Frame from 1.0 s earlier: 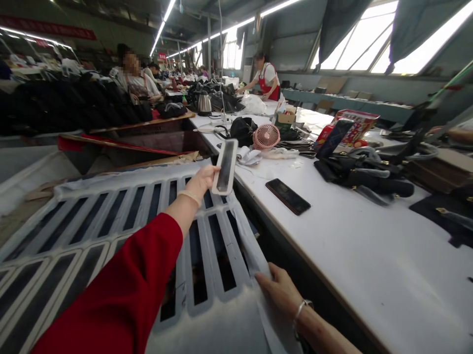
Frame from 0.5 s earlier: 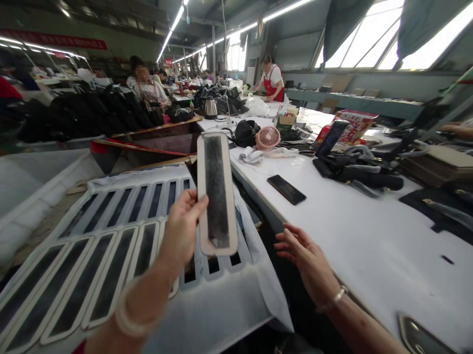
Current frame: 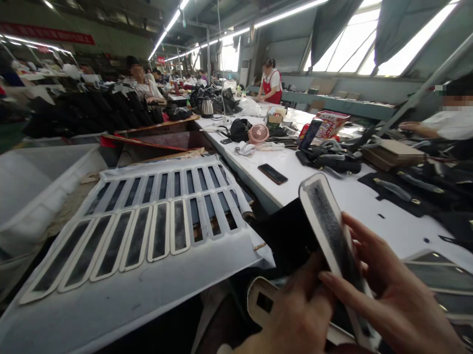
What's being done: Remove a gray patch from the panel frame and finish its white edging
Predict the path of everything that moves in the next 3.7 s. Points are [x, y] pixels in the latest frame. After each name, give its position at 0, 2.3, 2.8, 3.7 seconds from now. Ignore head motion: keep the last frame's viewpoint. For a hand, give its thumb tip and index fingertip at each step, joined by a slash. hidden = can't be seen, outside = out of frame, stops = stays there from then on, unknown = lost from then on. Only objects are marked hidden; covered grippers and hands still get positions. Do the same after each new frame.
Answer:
gray patch with white edging: [336, 254] [289, 321] [275, 313] [274, 310]
black bag body: [270, 305] [282, 294] [282, 292] [283, 286]
right hand: [325, 270]/[340, 219] outside/[296, 315] unknown

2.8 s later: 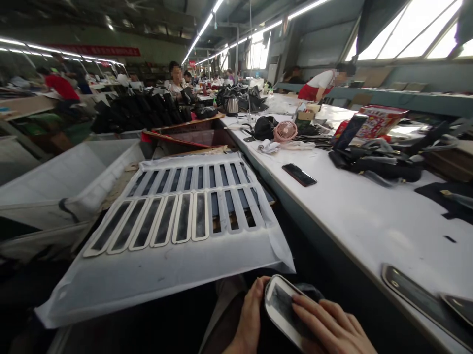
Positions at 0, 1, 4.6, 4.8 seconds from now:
gray patch with white edging: [291, 317] [291, 314] outside outside
black bag body: [302, 297] [302, 292] [381, 344] [379, 343]

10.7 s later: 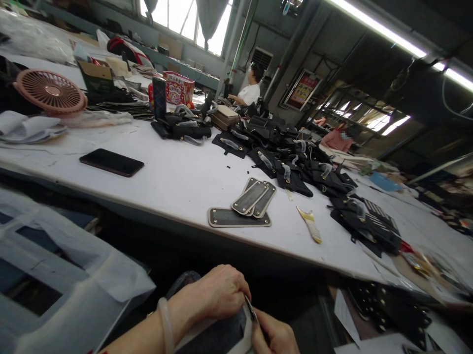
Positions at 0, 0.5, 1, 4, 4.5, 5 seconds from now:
gray patch with white edging: [228, 336] [228, 333] [236, 332] outside outside outside
black bag body: [186, 290] [188, 287] [190, 285] outside outside [145, 343]
left hand: [239, 297]/[254, 305] [239, 299]/[254, 306] [236, 301]/[251, 308] outside unknown

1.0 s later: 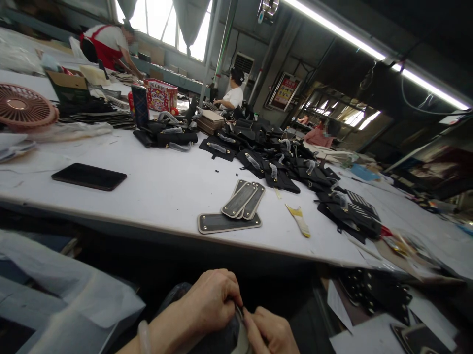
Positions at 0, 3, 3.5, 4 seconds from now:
gray patch with white edging: [231, 340] outside outside outside
black bag body: [181, 298] outside outside outside
left hand: [229, 308]/[244, 313] outside unknown
right hand: [243, 313]/[246, 344] outside outside outside

